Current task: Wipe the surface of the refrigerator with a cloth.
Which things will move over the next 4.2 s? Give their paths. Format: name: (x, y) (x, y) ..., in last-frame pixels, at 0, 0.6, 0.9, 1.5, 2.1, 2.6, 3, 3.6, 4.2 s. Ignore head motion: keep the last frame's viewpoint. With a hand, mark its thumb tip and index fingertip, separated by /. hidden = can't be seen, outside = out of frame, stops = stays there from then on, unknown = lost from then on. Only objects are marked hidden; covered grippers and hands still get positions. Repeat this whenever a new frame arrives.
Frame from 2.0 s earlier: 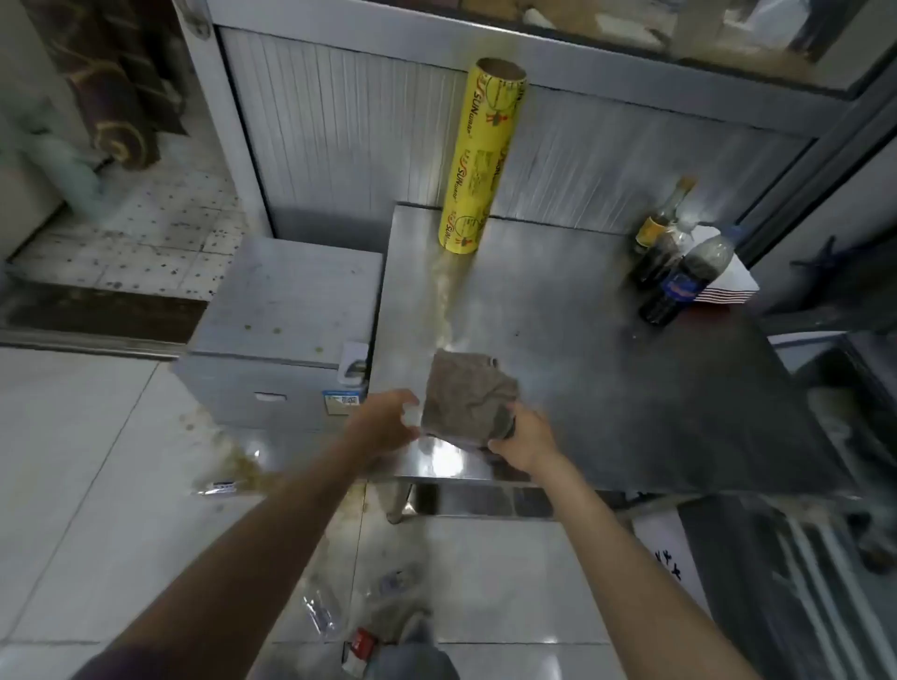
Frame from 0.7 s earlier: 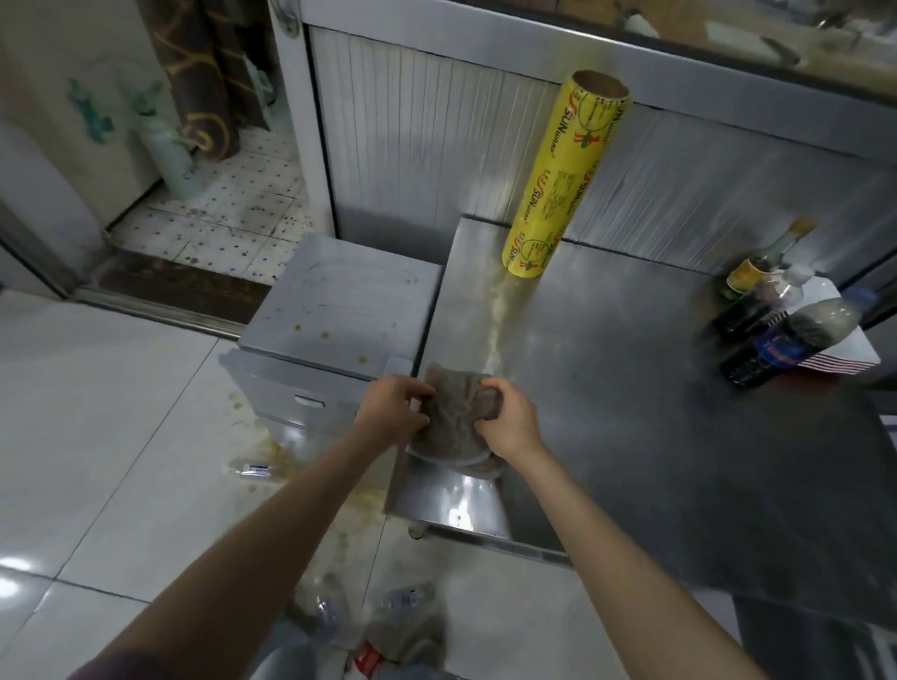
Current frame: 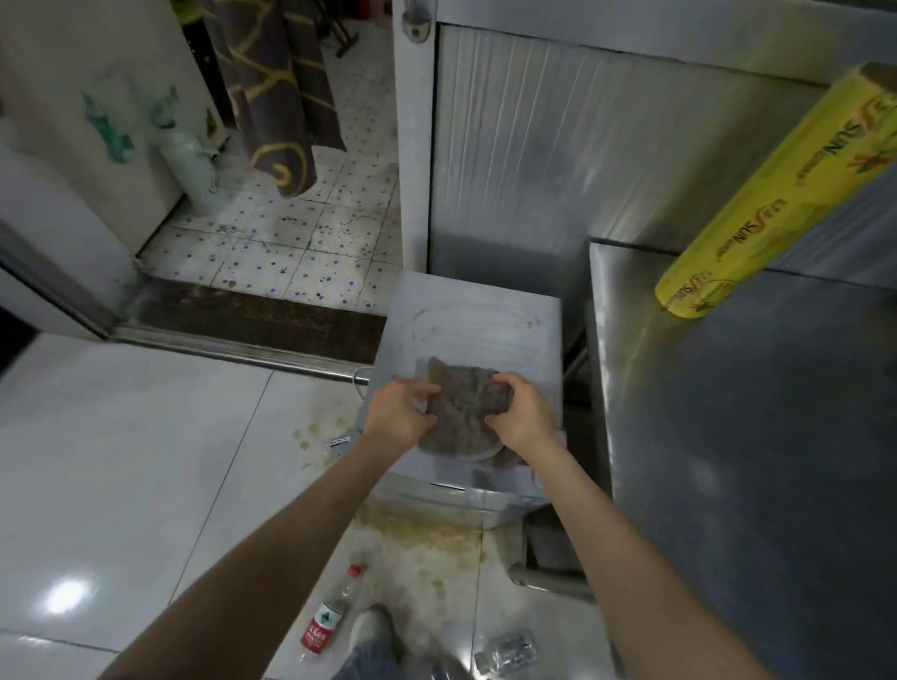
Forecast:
gray-brown cloth: (464, 411) (435, 402) (439, 402) (444, 400) (437, 386) (419, 371) (425, 363) (446, 377) (452, 358)
left hand: (436, 419)/(436, 390) (373, 420)/(386, 386) (372, 418)/(377, 376) (373, 417)/(364, 378) (366, 438)/(366, 405) (367, 442)/(364, 410) (369, 441)/(361, 409) (379, 394)/(370, 372) (381, 379)/(368, 360)
right hand: (487, 416)/(491, 379) (441, 437)/(451, 386) (444, 437)/(454, 385) (438, 422)/(455, 381) (421, 404)/(421, 358) (387, 398)/(401, 349) (398, 380)/(409, 338) (421, 389)/(431, 351) (428, 370)/(436, 332)

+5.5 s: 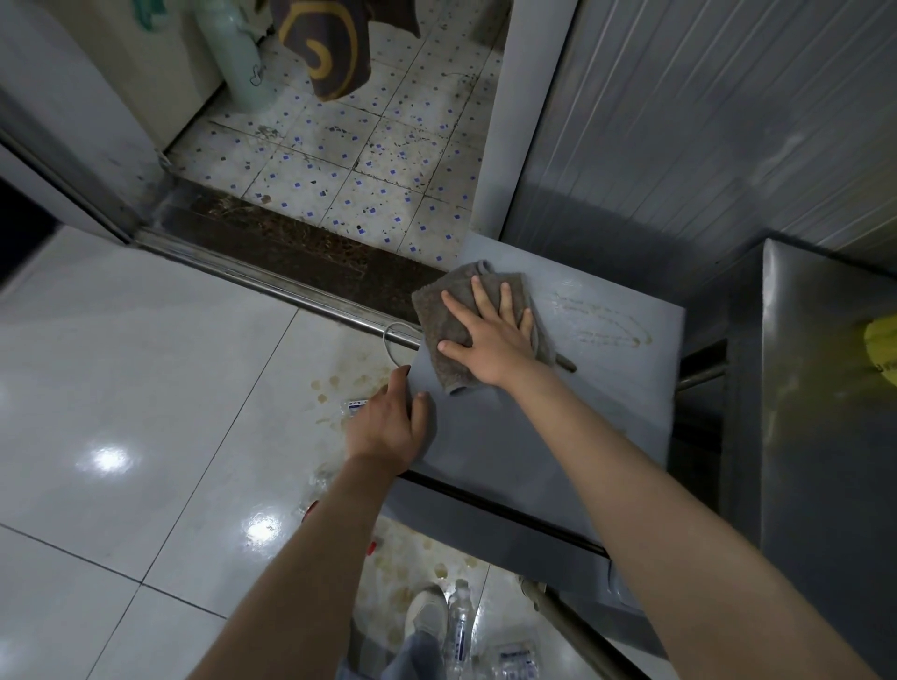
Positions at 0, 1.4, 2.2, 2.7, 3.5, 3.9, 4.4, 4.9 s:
gray-brown cloth: (474, 322) (521, 302) (514, 291) (547, 322) (578, 350) (585, 332) (579, 328) (613, 343)
left hand: (424, 390)/(409, 371) (458, 403)/(429, 344) (460, 403)/(431, 341) (458, 403)/(429, 344) (454, 406)/(426, 348) (478, 401)/(464, 343) stops
right hand: (439, 339)/(446, 288) (485, 311)/(498, 265) (481, 296)/(492, 254) (511, 324)/(531, 285) (545, 353)/(572, 314) (560, 331)/(575, 292) (551, 324)/(560, 289) (575, 344)/(594, 308)

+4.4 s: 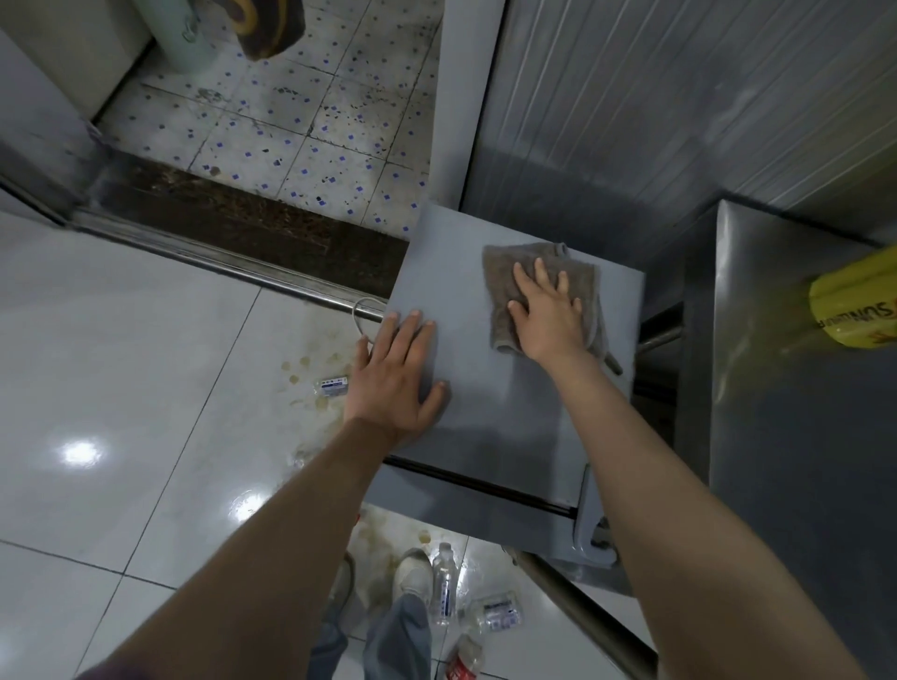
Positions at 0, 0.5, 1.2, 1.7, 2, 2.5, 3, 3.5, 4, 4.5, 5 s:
gray-brown cloth: (541, 299) (574, 312) (576, 332) (584, 349) (581, 341) (589, 350) (568, 391) (575, 385) (550, 429) (535, 436) (534, 448)
left hand: (444, 380)/(427, 319) (443, 380)/(426, 320) (441, 380)/(425, 321) (439, 380)/(423, 324) (440, 382)/(425, 330) (441, 382)/(426, 327) (441, 408)/(424, 348) (439, 406)/(424, 345) (441, 419)/(424, 357) (432, 429)/(418, 366) (432, 430)/(418, 367)
right hand: (513, 296)/(521, 259) (537, 315)/(556, 277) (548, 337)/(560, 293) (551, 357)/(571, 316) (554, 346)/(567, 302) (557, 355)/(581, 315) (550, 408)/(566, 371) (561, 404)/(574, 376) (534, 446)/(554, 407) (521, 458)/(522, 416) (524, 471)/(526, 430)

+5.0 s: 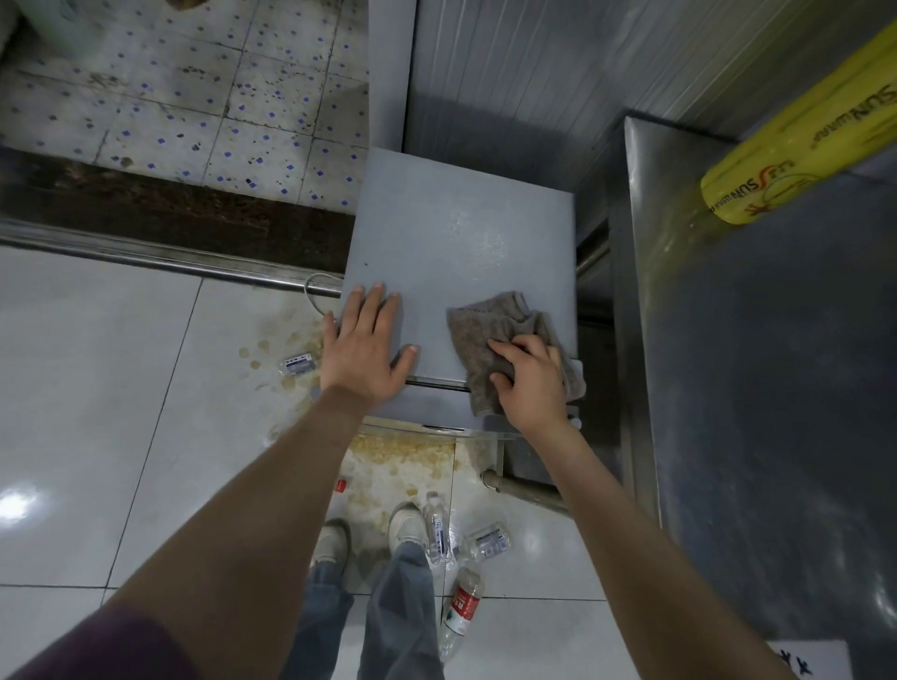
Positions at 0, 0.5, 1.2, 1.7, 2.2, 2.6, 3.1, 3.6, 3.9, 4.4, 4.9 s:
gray-brown cloth: (503, 348) (502, 365) (515, 348) (522, 320) (506, 352) (471, 407) (445, 431) (400, 422) (397, 421) (406, 423) (405, 416)
left hand: (413, 342)/(390, 294) (398, 364)/(386, 310) (418, 364)/(404, 308) (418, 365)/(403, 309) (404, 387)/(387, 332) (363, 432)/(347, 364) (311, 455)/(299, 397) (311, 425)/(310, 396) (322, 424)/(320, 400) (333, 411)/(328, 388) (336, 402)/(329, 387)
right hand: (498, 368)/(494, 335) (504, 383)/(497, 358) (525, 364)/(513, 344) (536, 337)/(522, 319) (521, 364)/(506, 346) (483, 427)/(477, 401) (447, 454)/(447, 427) (392, 442)/(397, 419) (391, 439)/(391, 418) (400, 433)/(400, 417) (401, 427)/(396, 411)

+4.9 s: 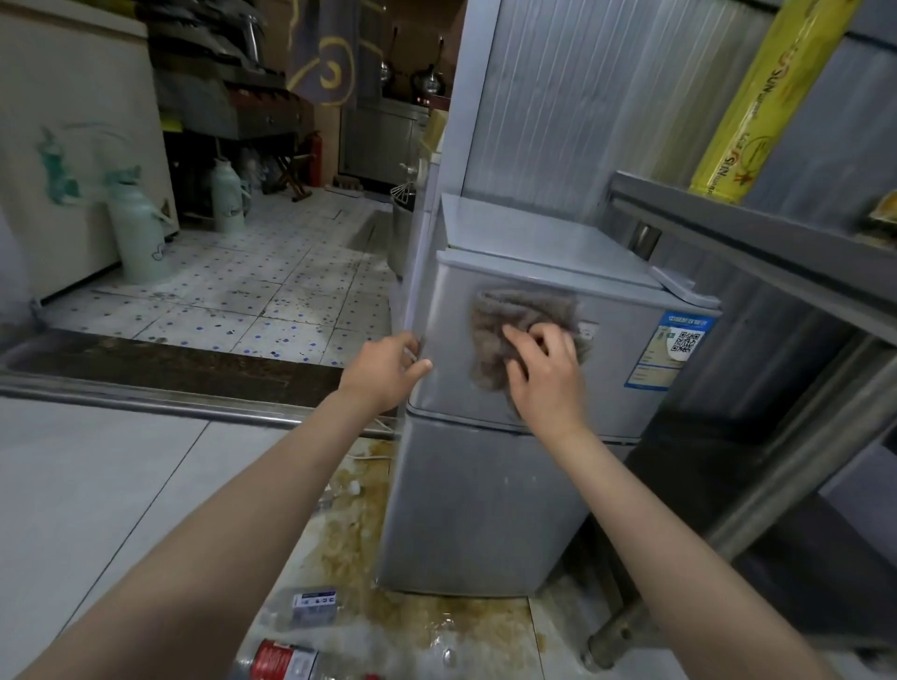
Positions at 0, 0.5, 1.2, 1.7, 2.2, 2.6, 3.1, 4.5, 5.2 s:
gray-brown cloth: (521, 334) (519, 331) (488, 325) (474, 354) (488, 332) (528, 352) (521, 395) (527, 398) (525, 408)
left hand: (428, 359)/(415, 354) (422, 380)/(411, 376) (413, 400)/(411, 394) (413, 401)/(407, 397) (415, 396)/(409, 391) (425, 374)/(413, 364) (435, 357)/(417, 353) stops
right hand: (515, 361)/(509, 329) (515, 346)/(507, 312) (492, 333)/(469, 311) (475, 378)/(446, 347) (490, 345)/(464, 323) (528, 354)/(509, 331) (525, 404)/(509, 374) (525, 401)/(538, 374) (523, 401)/(551, 391)

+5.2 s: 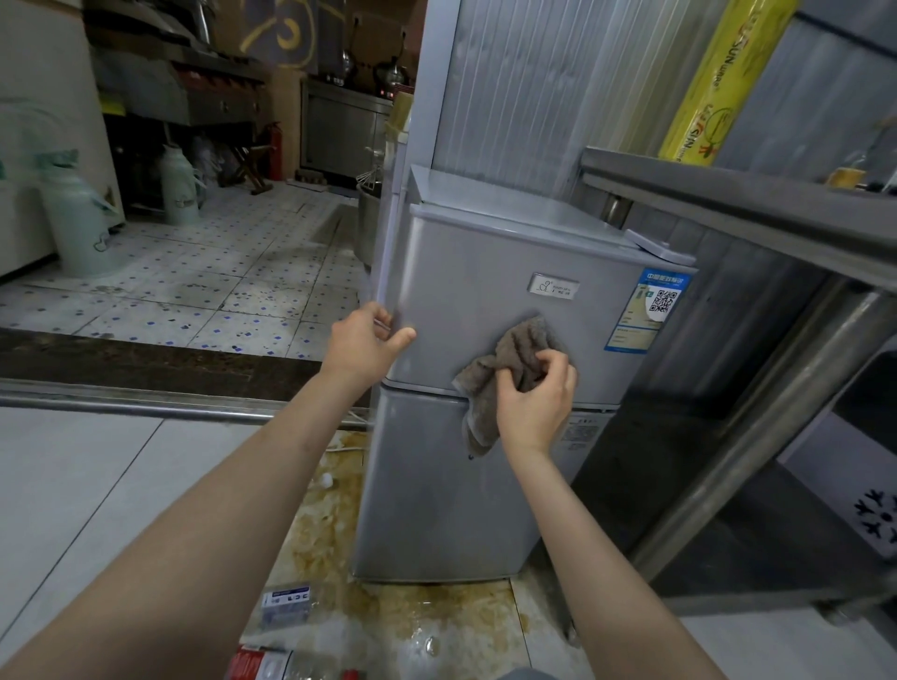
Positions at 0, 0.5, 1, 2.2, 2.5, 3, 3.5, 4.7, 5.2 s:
gray-brown cloth: (506, 374) (512, 380) (577, 382) (570, 367) (576, 344) (587, 339) (614, 306) (588, 365) (587, 390)
right hand: (504, 367)/(532, 356) (517, 374)/(532, 361) (587, 373)/(597, 360) (583, 352)/(592, 336) (593, 332)/(600, 319) (596, 334)/(604, 313) (619, 326)/(619, 297) (600, 355)/(610, 341) (600, 379)/(615, 363)

